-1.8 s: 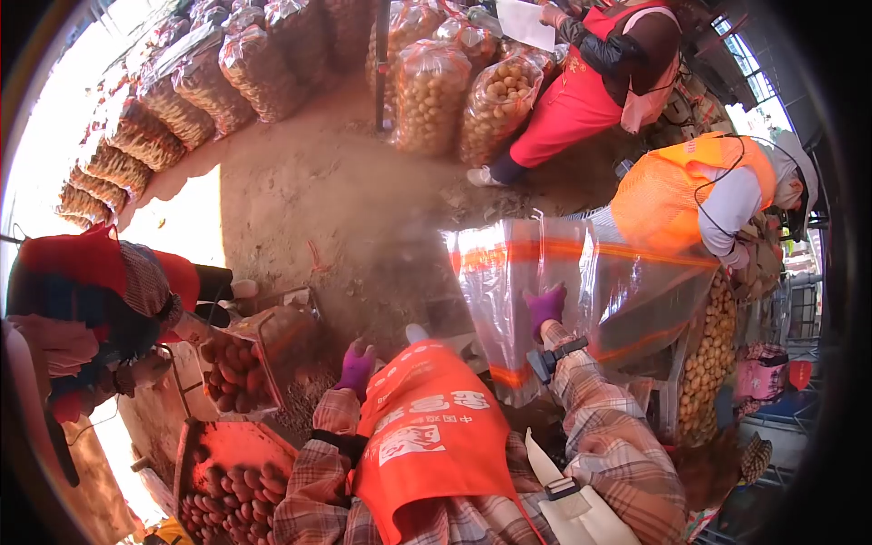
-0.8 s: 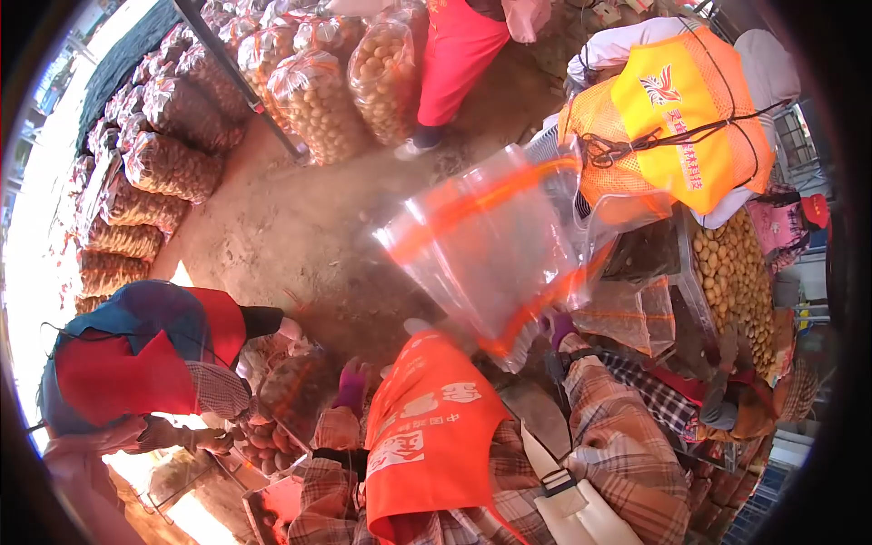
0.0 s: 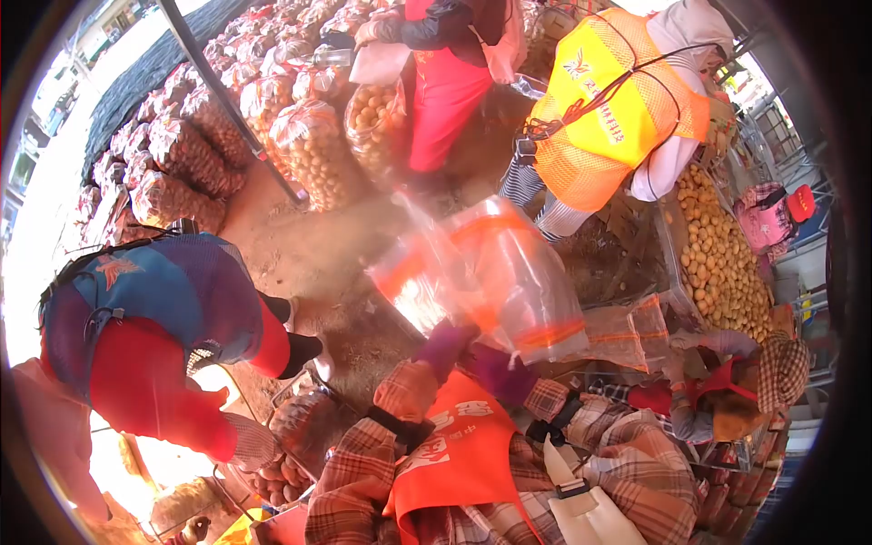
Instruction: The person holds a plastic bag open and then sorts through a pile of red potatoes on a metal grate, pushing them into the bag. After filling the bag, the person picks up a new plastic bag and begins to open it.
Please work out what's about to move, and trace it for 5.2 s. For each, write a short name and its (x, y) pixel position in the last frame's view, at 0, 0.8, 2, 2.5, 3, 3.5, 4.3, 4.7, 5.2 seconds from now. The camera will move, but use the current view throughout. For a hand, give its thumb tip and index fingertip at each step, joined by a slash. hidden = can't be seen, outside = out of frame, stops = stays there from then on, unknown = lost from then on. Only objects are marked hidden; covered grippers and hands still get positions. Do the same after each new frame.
clear plastic bag with orange stripes: (480, 279) (454, 285) (271, 405) (237, 499) (236, 499) (250, 365) (156, 388) (170, 402) (173, 411)
left hand: (468, 324)/(469, 320) (435, 310)/(426, 280) (231, 499)/(201, 492) outside outside (207, 425)/(207, 414) (182, 428)/(184, 421) (220, 437)/(222, 442) (250, 420)/(267, 420)
right hand: (471, 365)/(467, 352) (507, 281)/(502, 283) (413, 267)/(405, 278) (315, 384)/(310, 395) (297, 362)/(293, 367) (268, 242)/(256, 251) (150, 410)/(160, 403) (126, 395)/(125, 388) (179, 418)/(176, 412)

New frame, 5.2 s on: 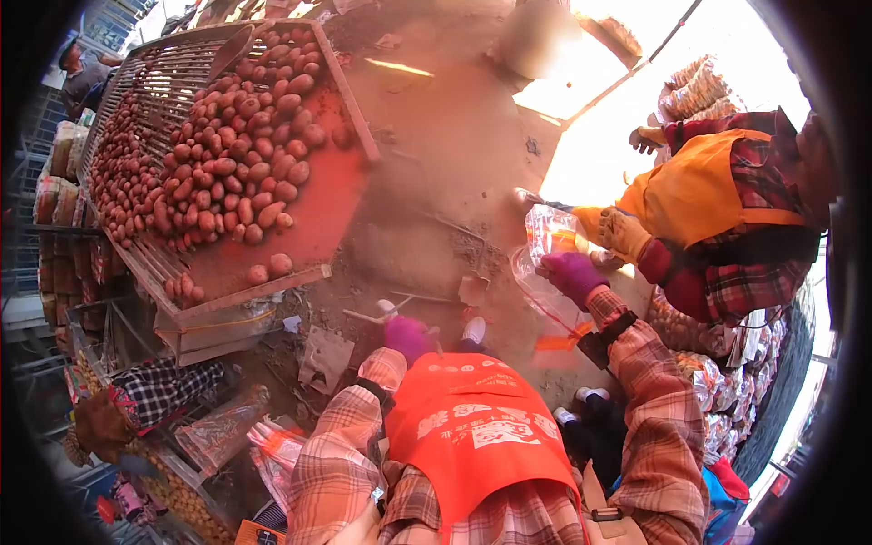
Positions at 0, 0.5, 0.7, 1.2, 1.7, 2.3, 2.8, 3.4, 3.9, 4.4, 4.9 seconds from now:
clear plastic bag with orange stripes: (552, 272) (489, 265) (463, 279) (420, 262) (404, 255) (414, 282) (421, 293) (412, 277) (406, 296) (422, 304) (413, 292)
left hand: (437, 334)/(420, 337) (475, 311)/(466, 283) (440, 282)/(434, 274) (385, 271)/(385, 265) (367, 258)/(370, 255) (363, 266)/(360, 268) (369, 281)/(368, 281) (378, 310)/(374, 301) (356, 376)/(359, 381) (395, 351)/(398, 348) (387, 337)/(395, 340)
right hand: (538, 271)/(549, 271) (479, 298)/(491, 295) (483, 285)/(482, 276) (442, 233)/(438, 233) (443, 218)/(437, 223) (463, 260)/(460, 265) (461, 266)/(457, 269) (470, 320)/(474, 317) (462, 338)/(466, 339) (472, 351)/(477, 353) (463, 329)/(468, 331)

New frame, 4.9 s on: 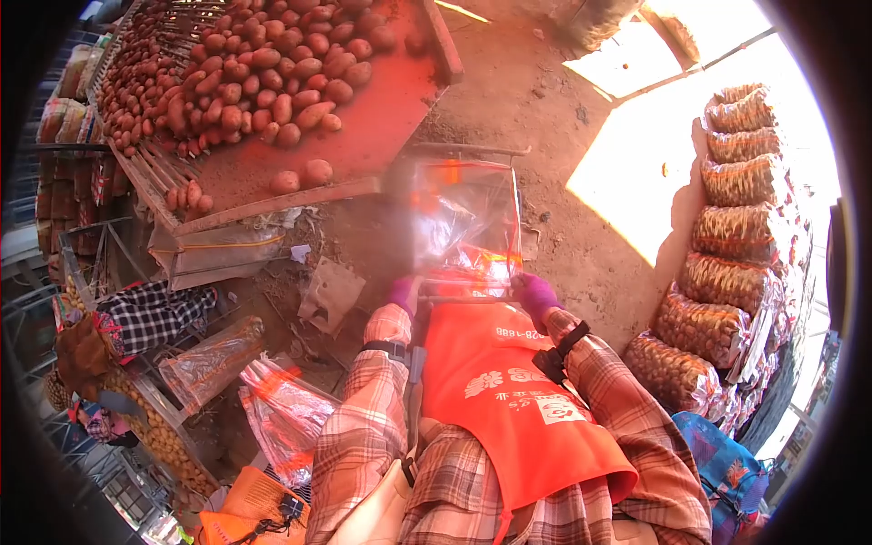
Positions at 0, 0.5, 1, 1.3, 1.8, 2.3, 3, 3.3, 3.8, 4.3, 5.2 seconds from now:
clear plastic bag with orange stripes: (465, 229) (465, 227) (456, 196) (442, 188) (447, 195) stops
metal bag-holder frame: (469, 229) (465, 222) (433, 169) (407, 141) (364, 36) stops
pile of red potatoes: (245, 79) (245, 79) (245, 79) (245, 79) (245, 79) (245, 79) (239, 64) (248, 61) (252, 64) (245, 67) (248, 54)
left hand: (424, 276)/(430, 281) (404, 281)/(420, 289) (412, 266)/(418, 262) (380, 221)/(383, 215) (385, 235)/(391, 229) (274, 167)/(258, 144) (199, 111)/(186, 96) (219, 122)/(207, 99) (270, 129)/(262, 106) (274, 111)/(270, 77) (291, 165)/(288, 122)
right hand: (511, 279)/(514, 282) (531, 230)/(536, 221) (485, 127)/(490, 124) (500, 115)/(505, 115) (435, 32)/(441, 11) (375, 100)/(374, 81) (266, 8)/outside (270, 30)/(280, 26) (319, 75)/(330, 73) (360, 25)/(371, 9) (304, 163)/(303, 128)

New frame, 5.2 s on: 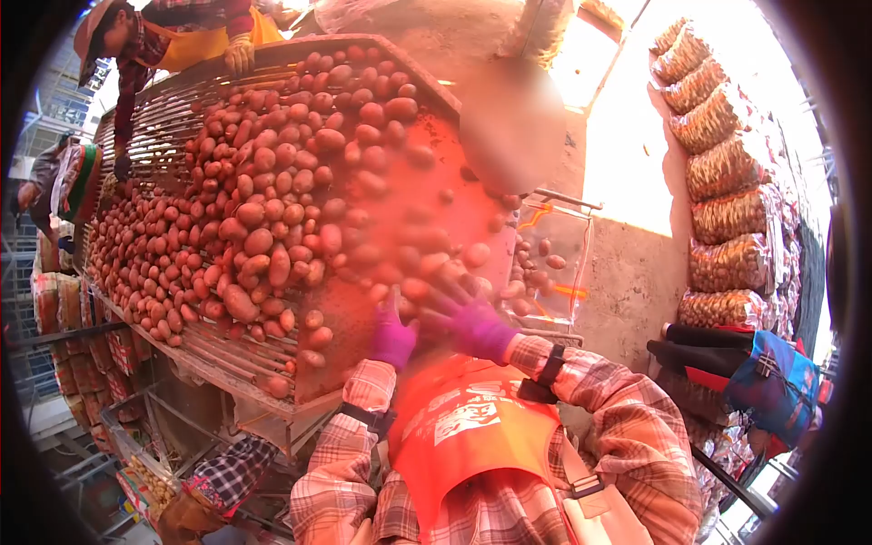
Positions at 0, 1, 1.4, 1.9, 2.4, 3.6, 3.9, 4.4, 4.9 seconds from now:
pile of red potatoes: (279, 211) (237, 235) (236, 230) (271, 219) (287, 210) (328, 223) (306, 235) (303, 234) (332, 218)
left hand: (415, 323)/(392, 285) (256, 304)/(233, 298) (280, 306)/(257, 293) (354, 319)/(326, 295) (413, 290)/(388, 256) (461, 313)/(437, 281) (438, 313)/(414, 282) (359, 334)/(325, 319) (416, 306)/(381, 287)
right hand: (449, 326)/(437, 297) (304, 284)/(302, 275) (243, 275)/(238, 266) (347, 258)/(343, 246) (475, 232)/(478, 223) (475, 310)/(465, 296) (420, 199)/(414, 177) (442, 245)/(423, 219) (450, 322)/(441, 306)

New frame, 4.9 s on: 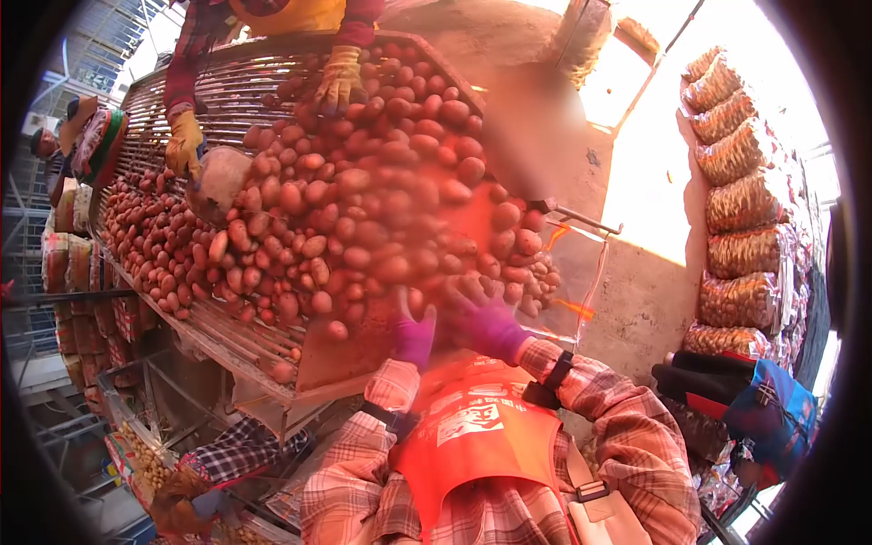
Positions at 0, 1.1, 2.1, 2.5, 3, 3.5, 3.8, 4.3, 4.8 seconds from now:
pile of red potatoes: (354, 211) (336, 216) (338, 227) (346, 217) (313, 225) (321, 213) (312, 209) (274, 216) (270, 227)
left hand: (428, 307)/(396, 285) (377, 308)/(346, 294) (384, 361)/(355, 334) (439, 341)/(419, 311) (391, 339)/(371, 318) (366, 303)/(340, 284) (402, 317)/(375, 290) (405, 316)/(386, 292) (310, 333)/(287, 327)
right hand: (461, 328)/(453, 311) (470, 272)/(461, 245) (507, 274)/(499, 256) (485, 312)/(476, 298) (402, 134)/(414, 114) (433, 231)/(430, 210) (496, 278)/(495, 264) (341, 242)/(329, 212) (347, 186)/(342, 169)

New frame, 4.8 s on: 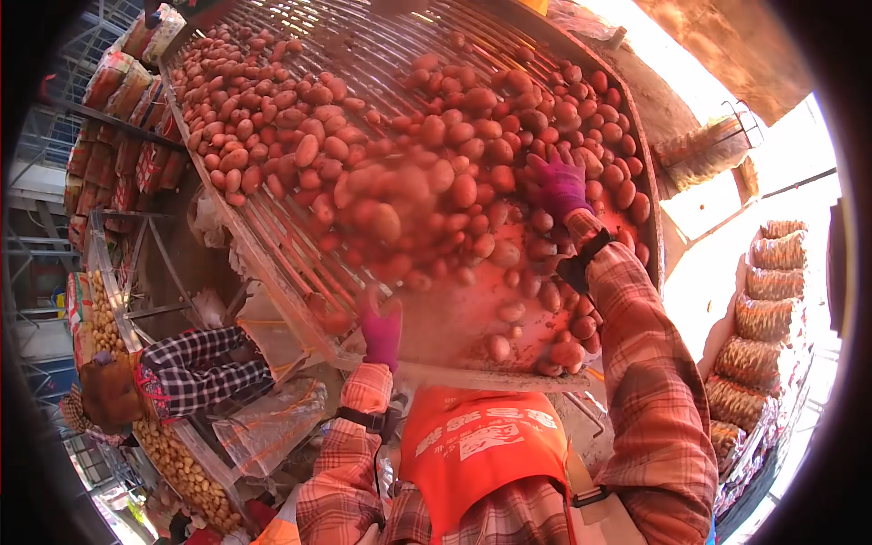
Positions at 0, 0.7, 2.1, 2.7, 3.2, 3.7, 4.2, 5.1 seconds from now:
pile of red potatoes: (422, 170) (477, 178) (447, 165) (439, 154) (442, 154) (451, 161) (469, 172) (412, 140)
left hand: (398, 300)/(373, 281) (489, 335)/(487, 314) (317, 335)/(330, 320) (398, 250)/(376, 236) (421, 274)/(393, 231) (426, 272)/(396, 236) (539, 315)/(525, 284) (417, 240)/(389, 207)
right hand: (529, 184)/(533, 164) (599, 328)/(608, 316) (595, 331)/(603, 311) (482, 214)/(488, 188) (597, 168)/(598, 147) (578, 261)/(585, 235) (565, 362)/(574, 339) (479, 193)/(483, 166)

